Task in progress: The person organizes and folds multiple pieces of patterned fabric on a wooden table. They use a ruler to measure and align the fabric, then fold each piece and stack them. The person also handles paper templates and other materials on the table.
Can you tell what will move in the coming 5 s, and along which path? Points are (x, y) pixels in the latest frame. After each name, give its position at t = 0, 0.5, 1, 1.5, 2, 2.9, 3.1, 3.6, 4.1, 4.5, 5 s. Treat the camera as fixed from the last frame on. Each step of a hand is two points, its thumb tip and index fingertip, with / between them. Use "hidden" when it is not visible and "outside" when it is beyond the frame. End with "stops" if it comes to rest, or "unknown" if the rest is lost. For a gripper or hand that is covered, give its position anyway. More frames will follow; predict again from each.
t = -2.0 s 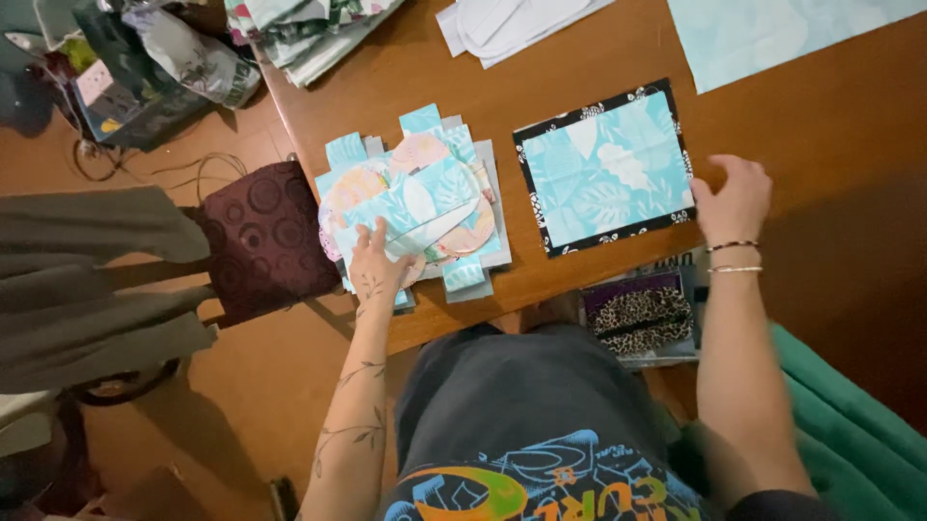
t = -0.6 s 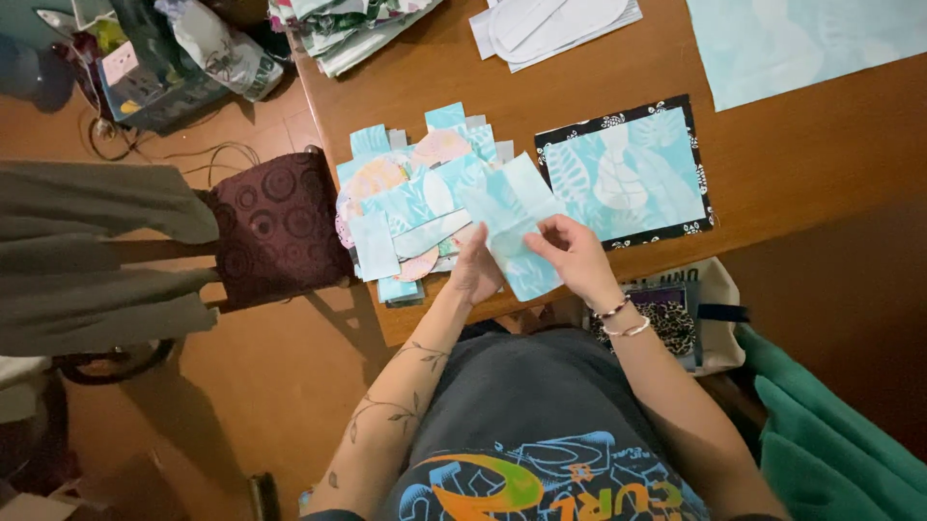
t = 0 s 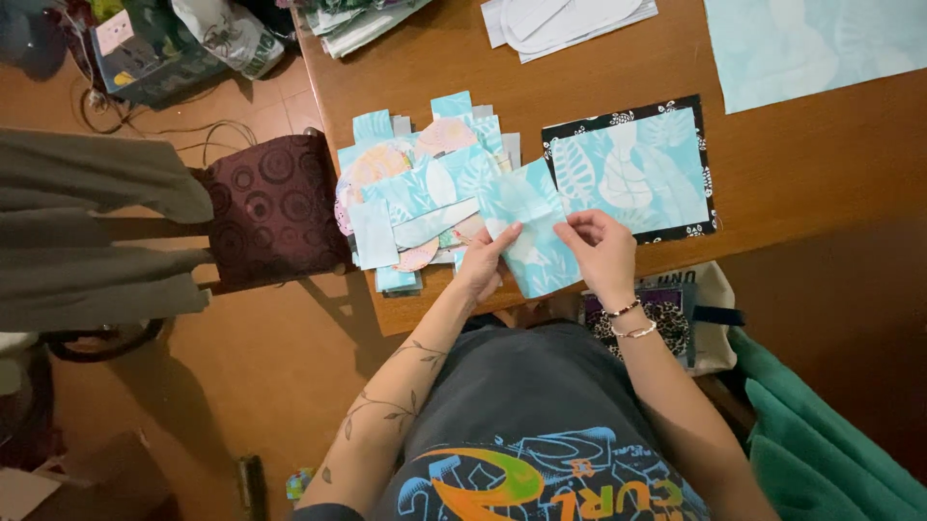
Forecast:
turquoise leaf-print fabric rectangle: (530, 229) (540, 232) (539, 229) (539, 231) (527, 257) (633, 169) (625, 175) (625, 172) (626, 172) (638, 160) (623, 168)
left hand: (519, 221)/(519, 217) (493, 209)/(503, 211) (491, 208)/(502, 210) (492, 210)/(503, 209) (506, 218)/(541, 216) (578, 177)/(565, 175) (567, 183)/(555, 181) (571, 181)/(559, 183) (569, 188)/(559, 189) (582, 221)/(582, 204) (568, 249)/(576, 216)
right hand: (553, 225)/(566, 223) (559, 232)/(572, 221) (563, 225)/(573, 211) (557, 229)/(570, 216) (542, 245)/(549, 243) (703, 169)/(717, 155) (693, 169)/(704, 158) (689, 163)/(704, 157) (691, 161)/(706, 155) (602, 184)/(606, 157) (608, 175)/(638, 138)

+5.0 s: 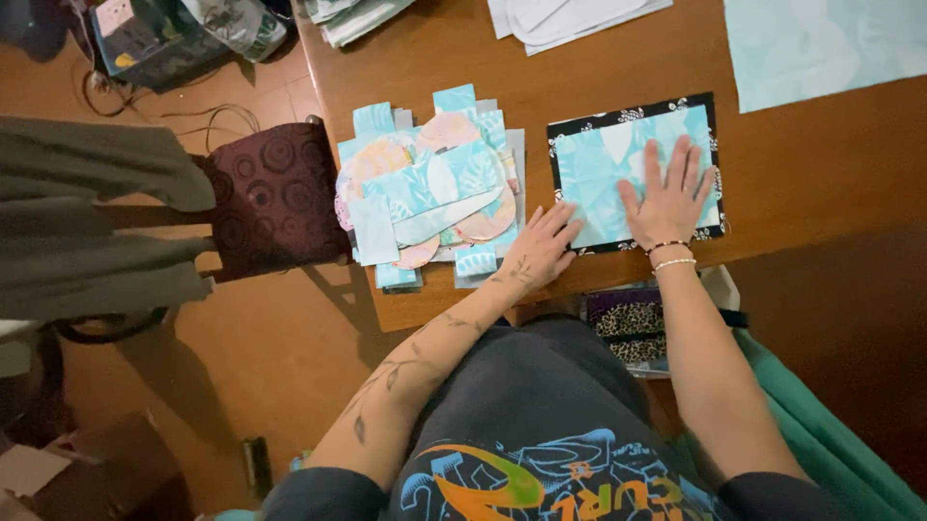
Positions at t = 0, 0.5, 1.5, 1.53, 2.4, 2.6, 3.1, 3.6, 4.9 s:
wide turquoise strip with white leaf: (432, 182) (432, 182) (441, 178) (441, 179) (469, 159) (470, 183) (469, 206) stops
left hand: (575, 255)/(584, 222) (423, 244)/(421, 230) (429, 198)/(420, 165) (429, 198)/(421, 167) (427, 186)/(434, 169) (441, 210)/(446, 192) (434, 259)/(448, 231) (430, 256)/(449, 233) (445, 246)/(449, 239)
right hand: (619, 182)/(651, 144) (612, 187)/(629, 157) (473, 222)/(474, 214) (470, 217)/(472, 211) (481, 142)/(498, 123) (472, 184)/(502, 156) (474, 257)/(500, 238) (470, 266)/(490, 248) (475, 221)/(488, 216)

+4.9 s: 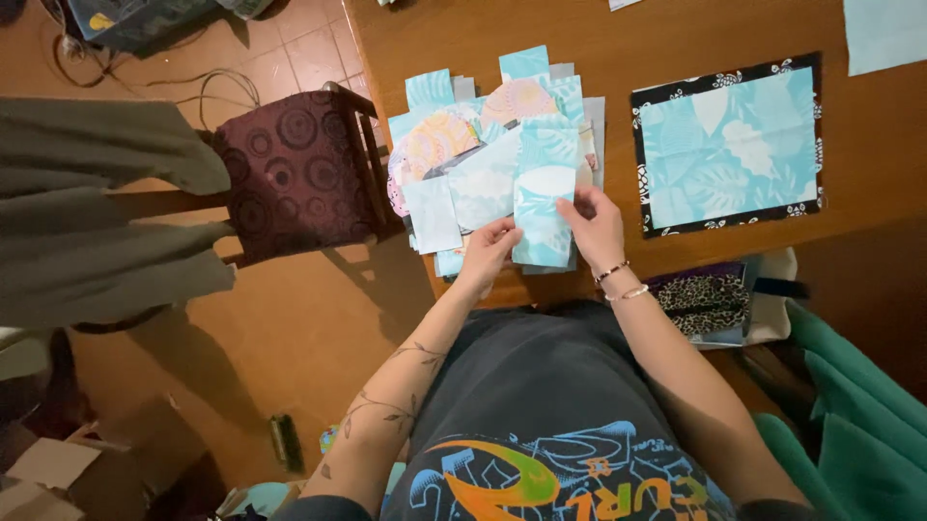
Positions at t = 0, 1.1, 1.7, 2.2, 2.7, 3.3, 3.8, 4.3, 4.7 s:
wide turquoise strip with white leaf: (546, 192) (523, 193) (534, 206) (512, 172) (565, 154) (673, 180) outside outside outside
wide turquoise strip with fern print: hidden (565, 195) (554, 191) (561, 179) (584, 177) stops
left hand: (523, 229)/(525, 221) (539, 199)/(533, 197) (538, 198)/(544, 203) (538, 202)/(524, 187) (583, 218)/(572, 157) (648, 215)/(636, 168) (672, 214)/(670, 190) (688, 213)/(690, 190) (680, 206)/(682, 181)
right hand: (555, 201)/(566, 194) (570, 212)/(583, 191) (540, 227)/(563, 190) (559, 205)/(569, 183) (567, 208)/(580, 187) (691, 177)/(695, 171) outside outside outside

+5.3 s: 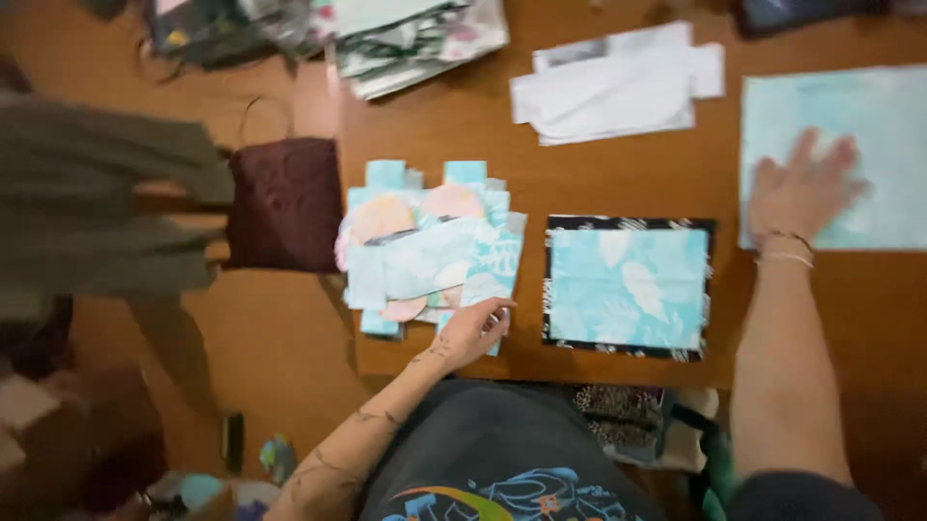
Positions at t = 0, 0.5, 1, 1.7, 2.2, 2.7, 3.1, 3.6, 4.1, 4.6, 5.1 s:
pale turquoise oval fabric: (430, 258) (430, 258) (433, 255) (454, 229) (497, 266) (447, 293) (403, 312) (355, 309) (402, 292) (424, 303) (438, 299)
small pale blue fabric rectangle: (366, 276) (365, 275) (359, 279) (342, 249) (404, 254) stops
narrow turquoise fabric strip: hidden hidden hidden hidden (340, 272) (340, 272) (340, 272) (412, 261) (395, 277) (386, 313) (405, 308)
left hand: (505, 322)/(515, 307) (368, 285)/(347, 273) (346, 283)/(342, 279) (325, 255)/(331, 244) (384, 268)/(374, 237) (414, 286)/(437, 306) (399, 317)/(417, 307) (342, 308)/(362, 291) (372, 290)/(396, 291) (395, 280)/(426, 298) (417, 298)/(425, 300)
right hand: (771, 162)/(815, 131) (542, 249)/(541, 237) (423, 298)/(407, 268) (443, 254)/(442, 258) (504, 273)/(504, 267) (413, 310)/(423, 303) (386, 326)/(386, 303) (445, 273)/(455, 253) (435, 260)/(438, 261) (413, 318)/(429, 312) (418, 322)/(437, 304)

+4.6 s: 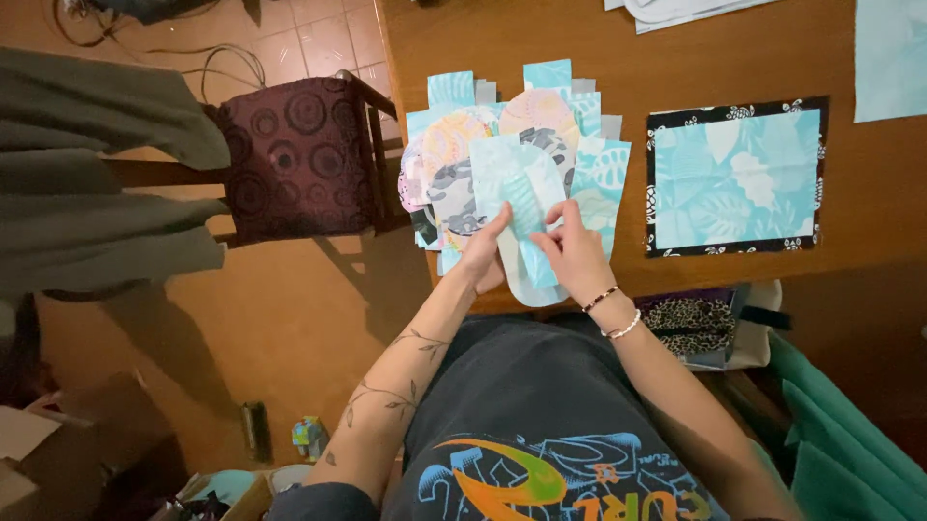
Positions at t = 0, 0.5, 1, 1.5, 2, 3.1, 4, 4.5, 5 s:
wide turquoise strip with fern print: (598, 188) (598, 188) (598, 188) (598, 188) (598, 188) (598, 188) (598, 188) (598, 188) (594, 210)
pale turquoise oval fabric: (524, 224) (532, 221) (543, 199) (559, 166) (741, 127) (719, 34) stops
narrow turquoise fabric strip: (529, 224) (538, 221) (554, 202) (560, 169) (748, 129) (721, 35) stops
left hand: (510, 195)/(541, 213) (528, 215)/(526, 221) (523, 189)/(530, 188) (496, 176)/(491, 171) (621, 105)/(630, 73) (642, 42)/(660, 9) (525, 218)/(524, 184) (492, 233)/(484, 200) (535, 240)/(535, 219)
right hand: (532, 237)/(550, 226) (543, 238)/(564, 215) (573, 234)/(586, 223) (612, 168)/(623, 158) (781, 166)/(795, 161) (797, 38)/(850, 1) (682, 180)/(737, 144) (693, 191)/(746, 159) (587, 232)/(615, 219)

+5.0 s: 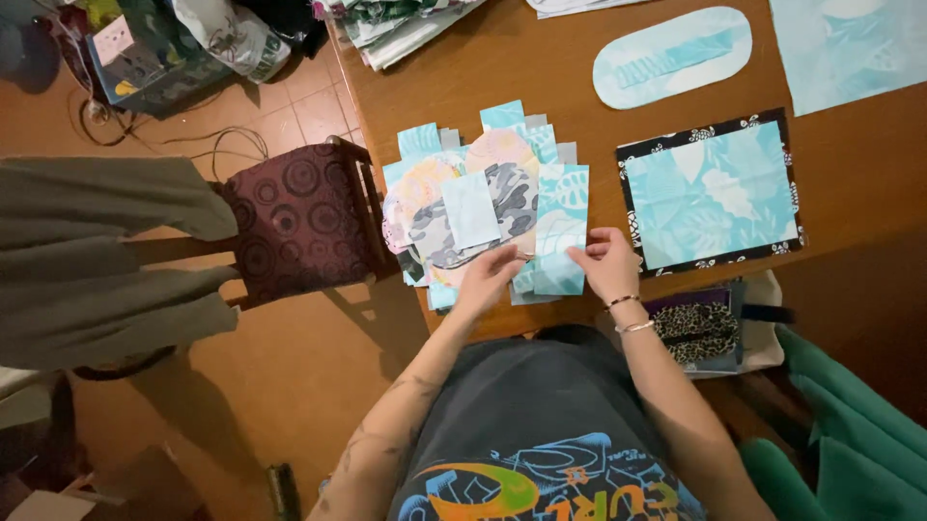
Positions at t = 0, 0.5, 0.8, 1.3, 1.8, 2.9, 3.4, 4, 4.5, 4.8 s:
wide turquoise strip with fern print: (561, 229) (551, 226) (515, 213) (542, 235) (595, 224) stops
stack of floral and camouflage oval fabrics: (466, 213) (466, 213) (466, 213) (466, 213) (466, 213) (455, 214) (465, 230) (465, 247) (469, 248) (462, 224)
bunch of large tabbed turquoise fabric pieces: (520, 127) (520, 127) (520, 127) (520, 127) (520, 127) (520, 127) (520, 127) (447, 170) (509, 149) (570, 142)
left hand: (519, 264)/(517, 244) (554, 244)/(531, 223) (521, 231)/(528, 229) (531, 235)/(543, 236) (442, 221)/(427, 197) (448, 193)/(461, 177) (448, 217)/(459, 200) (440, 234)/(469, 221) (455, 224)/(475, 219) (509, 187)/(503, 143)
right hand: (568, 251)/(594, 235) (567, 248)/(564, 236) (523, 256)/(532, 235) (539, 250)/(554, 226) (532, 185)/(549, 155) (489, 236)/(475, 210) (524, 185)/(551, 169) (501, 197)/(520, 214) (572, 129)/(556, 120) (625, 108)/(605, 101)

